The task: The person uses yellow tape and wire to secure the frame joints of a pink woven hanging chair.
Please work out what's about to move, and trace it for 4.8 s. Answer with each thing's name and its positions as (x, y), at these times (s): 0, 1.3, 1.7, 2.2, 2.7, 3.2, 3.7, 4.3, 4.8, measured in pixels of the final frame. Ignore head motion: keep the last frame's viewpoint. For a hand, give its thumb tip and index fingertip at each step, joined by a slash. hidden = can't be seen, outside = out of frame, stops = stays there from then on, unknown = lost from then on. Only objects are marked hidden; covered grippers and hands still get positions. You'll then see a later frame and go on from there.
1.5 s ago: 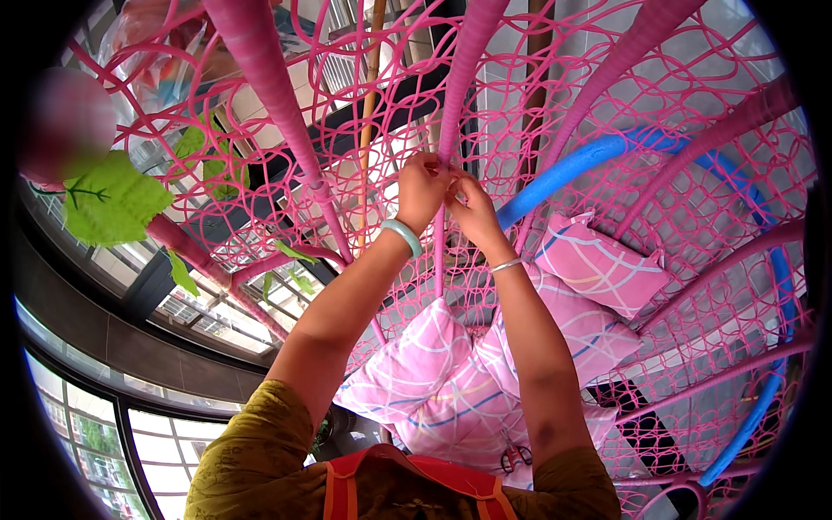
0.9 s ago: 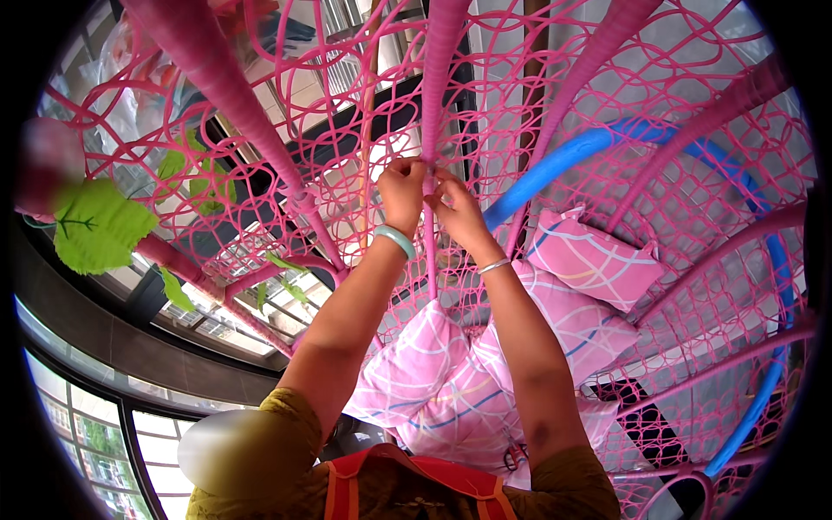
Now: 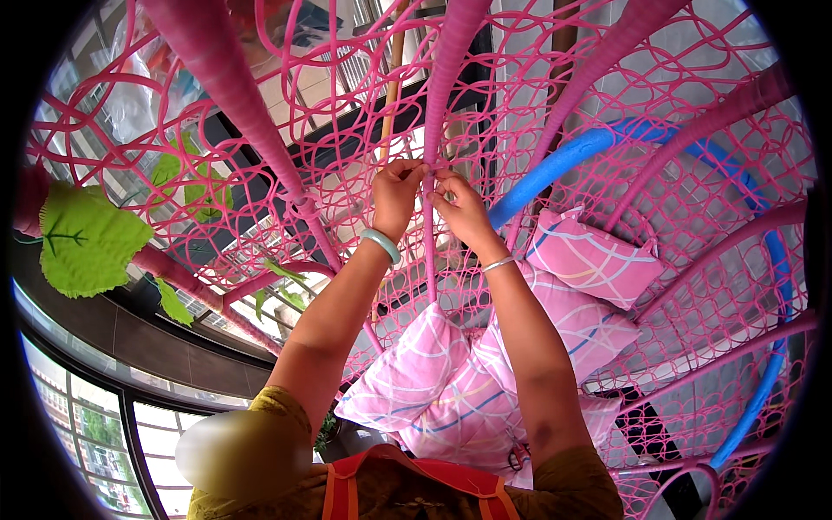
thin silver wire: (430, 175) (439, 164) (436, 165) (441, 163) (440, 161) (439, 159) (434, 166) (429, 173) (443, 192)
right hand: (430, 196)/(438, 195) (478, 176)/(460, 171) (453, 177)/(446, 177) (449, 172)/(444, 171) (444, 175)/(442, 175) (448, 173)/(444, 172) (443, 172)/(435, 168) (452, 161)/(439, 159) (464, 169)/(453, 164)

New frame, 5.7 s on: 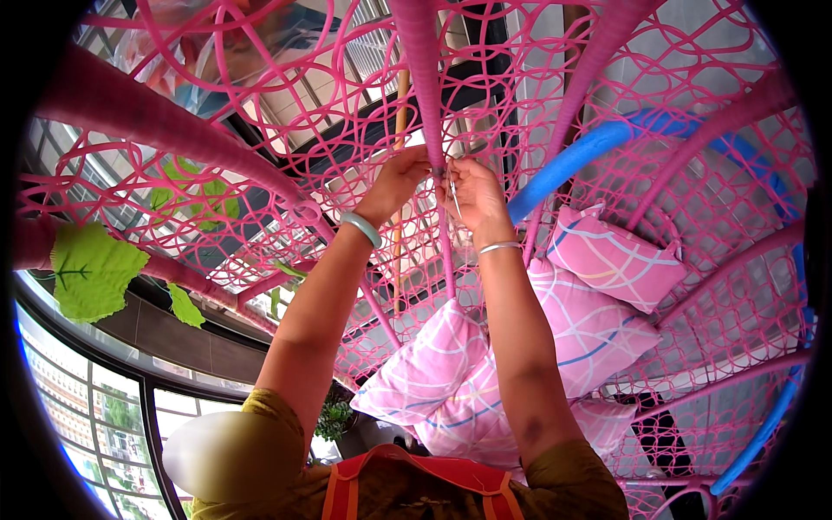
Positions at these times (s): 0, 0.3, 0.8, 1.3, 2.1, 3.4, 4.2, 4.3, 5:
thin silver wire: (452, 190) (447, 192) (447, 196) (449, 202) (439, 167) (433, 167) (435, 170) stops
left hand: (424, 167)/(438, 152) (429, 167)/(439, 153) (433, 167)/(440, 154) (446, 170)/(440, 156) (436, 167)/(436, 153) (431, 167)/(432, 155) (427, 166)/(434, 151) (424, 165)/(435, 149) (428, 157)/(430, 149)
right hand: (455, 158)/(450, 161) (452, 156)/(446, 158) (452, 156)/(448, 158) (452, 155)/(447, 155) (448, 154)/(444, 154) (445, 159)/(438, 152) (437, 175)/(432, 156) stops

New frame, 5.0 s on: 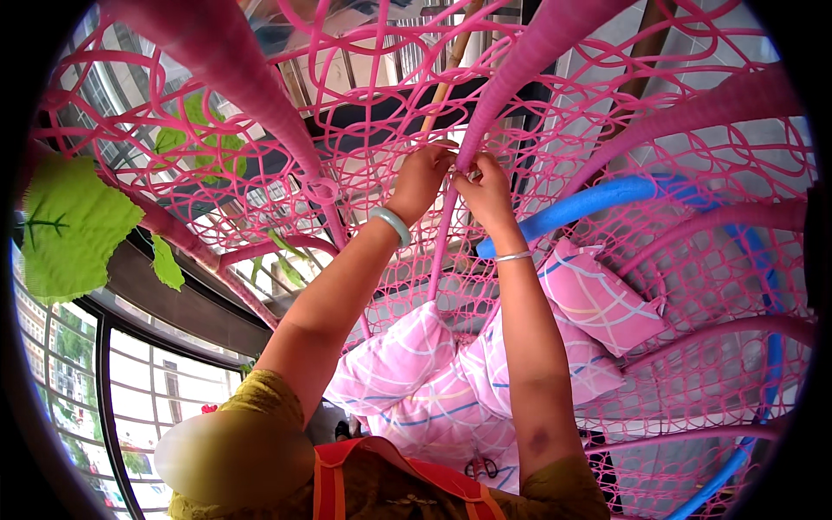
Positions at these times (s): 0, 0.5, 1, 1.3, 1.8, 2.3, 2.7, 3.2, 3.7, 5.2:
left hand: (451, 159)/(454, 151) (453, 158)/(458, 151) (447, 157)/(451, 152) (446, 157)/(450, 152) (447, 158)/(451, 151) (452, 162)/(456, 153) (444, 174)/(447, 151) (465, 200)/(454, 173) (455, 175)/(454, 165) (453, 170)/(445, 158)

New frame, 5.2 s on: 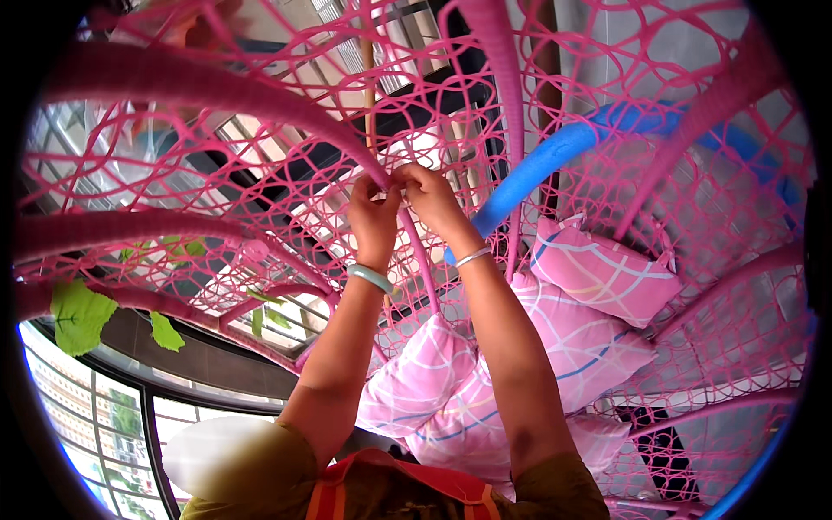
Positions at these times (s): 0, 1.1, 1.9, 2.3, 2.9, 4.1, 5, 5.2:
right hand: (406, 182)/(392, 176) (393, 171)/(393, 173) (396, 178)/(388, 176) (398, 180)/(383, 176) (407, 176)/(394, 170) (388, 168)/(386, 166) (398, 177)/(394, 172) (400, 175)/(395, 171)

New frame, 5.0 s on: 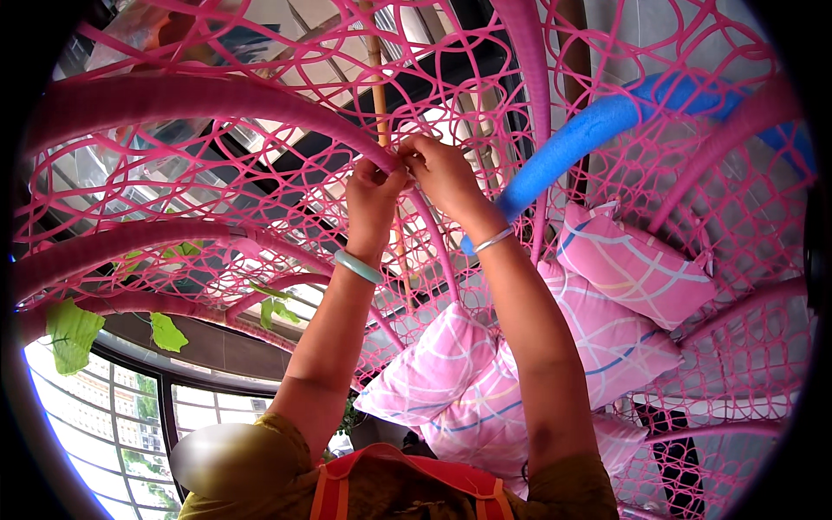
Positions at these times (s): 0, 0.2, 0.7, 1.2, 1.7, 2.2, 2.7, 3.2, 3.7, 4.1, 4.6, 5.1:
left hand: (402, 165)/(399, 159) (403, 165)/(397, 159) (404, 167)/(402, 160) (405, 166)/(406, 160) (403, 167)/(404, 162) (404, 167)/(405, 164) (408, 167)/(407, 162) (407, 171)/(407, 162) (404, 177)/(409, 163) (397, 176)/(410, 152) (395, 175)/(413, 157) (403, 182)/(416, 152)
right hand: (408, 157)/(404, 151) (409, 155)/(405, 151) (405, 153)/(404, 152) (407, 147)/(408, 151) (406, 155)/(413, 171) (414, 158)/(410, 180) (409, 156)/(413, 172) (424, 164)/(409, 155) (414, 160)/(412, 162) (404, 172)/(409, 154) (396, 167)/(412, 156) (403, 165)/(416, 157)

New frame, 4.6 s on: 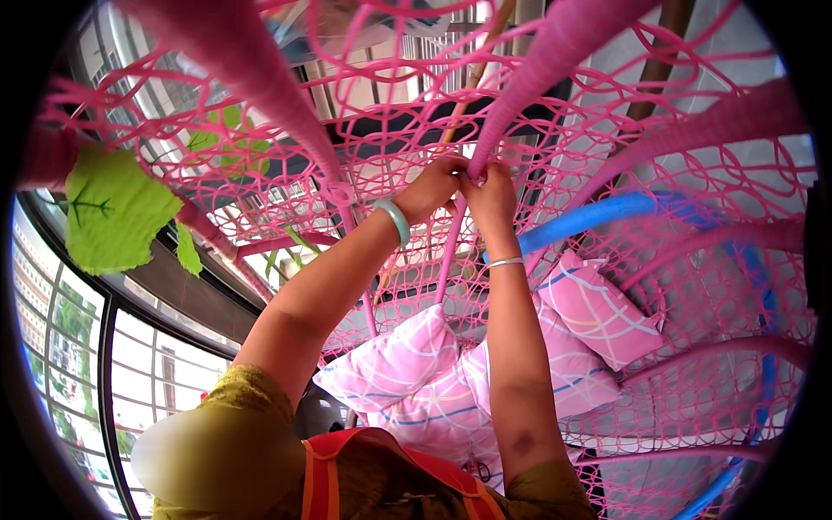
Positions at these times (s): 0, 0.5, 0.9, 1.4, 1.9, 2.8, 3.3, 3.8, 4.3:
thin silver wire: (465, 174) (468, 178) (461, 181) (441, 184) (458, 177) (445, 193) (444, 194) (446, 194) (451, 193)
left hand: (466, 182)/(482, 174) (463, 189)/(481, 170) (448, 208)/(461, 171) (440, 208)/(425, 196) (446, 187)/(454, 180) (423, 213)/(427, 203) (418, 211)/(420, 199) (407, 205)/(437, 218) (420, 210)/(426, 215)

